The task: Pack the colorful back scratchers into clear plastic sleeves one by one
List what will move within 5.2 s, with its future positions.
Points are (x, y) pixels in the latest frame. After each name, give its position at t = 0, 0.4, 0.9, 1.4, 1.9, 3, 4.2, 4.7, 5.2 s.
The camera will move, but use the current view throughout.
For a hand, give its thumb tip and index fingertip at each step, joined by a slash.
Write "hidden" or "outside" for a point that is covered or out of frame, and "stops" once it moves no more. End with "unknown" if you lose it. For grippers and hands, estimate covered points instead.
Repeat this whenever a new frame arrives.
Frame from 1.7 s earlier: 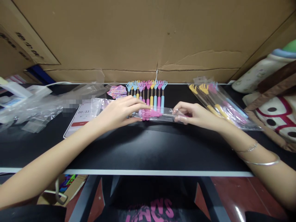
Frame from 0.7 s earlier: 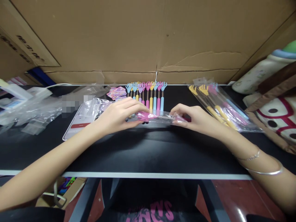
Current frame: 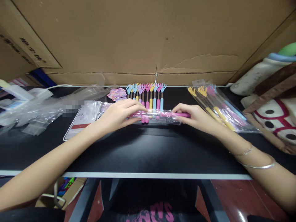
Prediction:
pink back scratcher: (161, 114) (163, 107) (163, 109) (159, 113) (164, 110) (155, 110) (155, 107) (159, 103) (167, 102)
clear plastic sleeve: (139, 114) (143, 104) (151, 109) (149, 113) (161, 110) (156, 111) (155, 107) (160, 103) (170, 102)
left hand: (141, 117)/(145, 111) (137, 113)/(138, 95) (138, 113)/(139, 102) (140, 116)/(145, 108) (137, 113)/(139, 103) (138, 113)/(141, 107) (136, 111)/(138, 102) (131, 97)/(129, 96) (135, 101)/(135, 105)
right hand: (173, 117)/(173, 116) (180, 111)/(181, 110) (178, 111)/(178, 111) (174, 115)/(175, 113) (180, 110)/(182, 108) (180, 107)/(174, 107) (182, 102)/(172, 102) (188, 96)/(183, 98) (200, 89)/(196, 93)

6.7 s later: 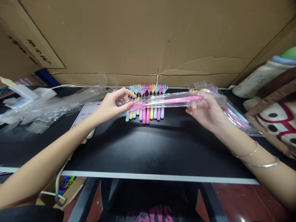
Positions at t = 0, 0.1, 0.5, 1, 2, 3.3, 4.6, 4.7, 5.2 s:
pink back scratcher: (165, 102) (164, 101) (161, 101) (159, 103) (160, 105) (160, 107) (164, 101) (159, 108) (157, 115)
clear plastic sleeve: (169, 101) (168, 100) (165, 99) (162, 101) (161, 104) (161, 106) (164, 101) (159, 110) (157, 115)
left hand: (134, 103)/(133, 98) (133, 102)/(132, 96) (131, 99)/(130, 97) (130, 97)/(131, 97) (132, 101)/(133, 98) (141, 117)/(138, 114) (147, 89)/(147, 89) (150, 91)/(150, 90) (148, 99)/(152, 92)
right hand: (197, 91)/(193, 95) (197, 91)/(197, 97) (195, 94)/(196, 99) (189, 98)/(183, 102) (189, 95)/(185, 100) (190, 95)/(189, 99) (187, 111)/(185, 116) (175, 124)/(173, 128) (164, 134)/(163, 138)

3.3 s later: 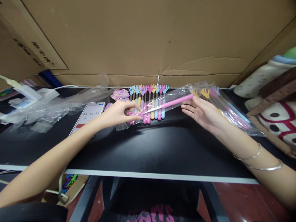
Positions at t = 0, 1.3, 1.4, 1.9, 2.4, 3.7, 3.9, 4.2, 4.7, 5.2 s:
pink back scratcher: (161, 107) (165, 101) (160, 108) (157, 115) (158, 116) (160, 110) stops
clear plastic sleeve: (162, 106) (165, 101) (160, 110) (157, 115) (158, 116) (160, 110) stops
left hand: (142, 117)/(139, 114) (148, 89)/(148, 89) (151, 91)/(151, 91) (149, 99)/(153, 92) (156, 154)/(153, 134) (159, 126)/(151, 129) (160, 127)/(150, 128) (161, 129)/(151, 123) (159, 126)/(151, 123) (159, 123)/(152, 121)
right hand: (191, 95)/(190, 99) (187, 111)/(185, 116) (176, 124)/(173, 128) (165, 134)/(164, 138) (166, 138)/(167, 141) (164, 126)/(170, 132) (163, 127)/(171, 133) (162, 127)/(170, 131) (163, 128)/(168, 123) (166, 125)/(166, 131)

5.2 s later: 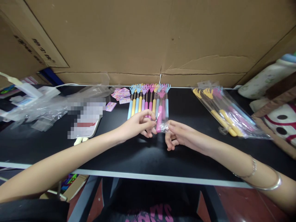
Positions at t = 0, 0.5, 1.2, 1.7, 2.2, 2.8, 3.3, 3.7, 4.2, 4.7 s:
left hand: (160, 124)/(153, 122) (160, 127)/(156, 126) (152, 131)/(155, 132) (155, 130)/(156, 131) (157, 134)/(153, 129) (157, 134)/(155, 131) (157, 133)/(161, 129) (159, 135)/(158, 131) (154, 132)/(159, 129) (154, 131)/(158, 130)
right hand: (167, 126)/(167, 132) (162, 128)/(166, 135) (162, 131)/(173, 138) (162, 133)/(171, 139) (163, 134)/(171, 134) (165, 133)/(166, 131) (167, 133)/(167, 130) (167, 133)/(166, 134) (169, 133)/(164, 134) (166, 131)/(163, 129)

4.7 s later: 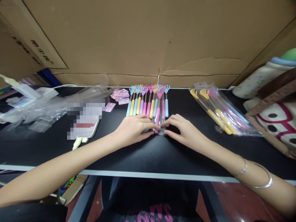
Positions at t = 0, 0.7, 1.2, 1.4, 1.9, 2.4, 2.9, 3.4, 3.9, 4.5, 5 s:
pink back scratcher: (158, 111) (159, 112) (159, 112) (159, 111) (158, 112) (159, 113) (160, 113) (159, 110) (164, 111) (169, 112) (166, 104)
clear plastic sleeve: (159, 111) (160, 112) (160, 112) (159, 111) (158, 112) (159, 113) (161, 113) (161, 110) (167, 110) (172, 111) (169, 102)
left hand: (153, 130)/(157, 129) (160, 134)/(159, 126) (160, 130)/(157, 124) (159, 128)/(156, 125) (157, 126)/(156, 126) (159, 125)/(159, 127) (160, 126)/(165, 126) (154, 129)/(166, 121) (159, 134)/(170, 137) (162, 143)/(177, 149) (157, 122)/(155, 124)
right hand: (165, 130)/(162, 128) (164, 128)/(164, 124) (163, 131)/(162, 125) (162, 132)/(162, 126) (164, 131)/(163, 130) (170, 130)/(164, 136) (165, 134)/(160, 138) (167, 127)/(159, 124) (167, 123)/(168, 121) (167, 122)/(169, 123) (163, 126)/(169, 123)

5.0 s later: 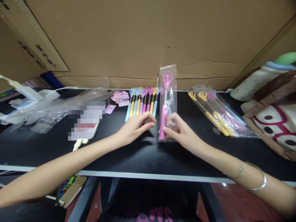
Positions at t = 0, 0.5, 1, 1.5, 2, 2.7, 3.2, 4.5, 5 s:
pink back scratcher: (165, 106) (162, 103) (165, 104) (169, 105) (167, 107) (153, 120) (159, 130) stops
clear plastic sleeve: (168, 104) (164, 98) (167, 102) (171, 104) (169, 104) (153, 117) (153, 128) (155, 126) (155, 126)
left hand: (156, 124)/(155, 125) (163, 135)/(156, 141) (161, 133)/(156, 136) (160, 130)/(154, 127) (160, 130)/(152, 124) (145, 112)/(149, 106) (140, 123)/(142, 122) stops
right hand: (161, 128)/(168, 124) (160, 129)/(165, 125) (161, 125)/(162, 119) (161, 124)/(162, 117) (159, 127)/(160, 119) (169, 136)/(163, 131) (182, 129)/(175, 125) (185, 127)/(178, 121) (186, 127)/(178, 123)

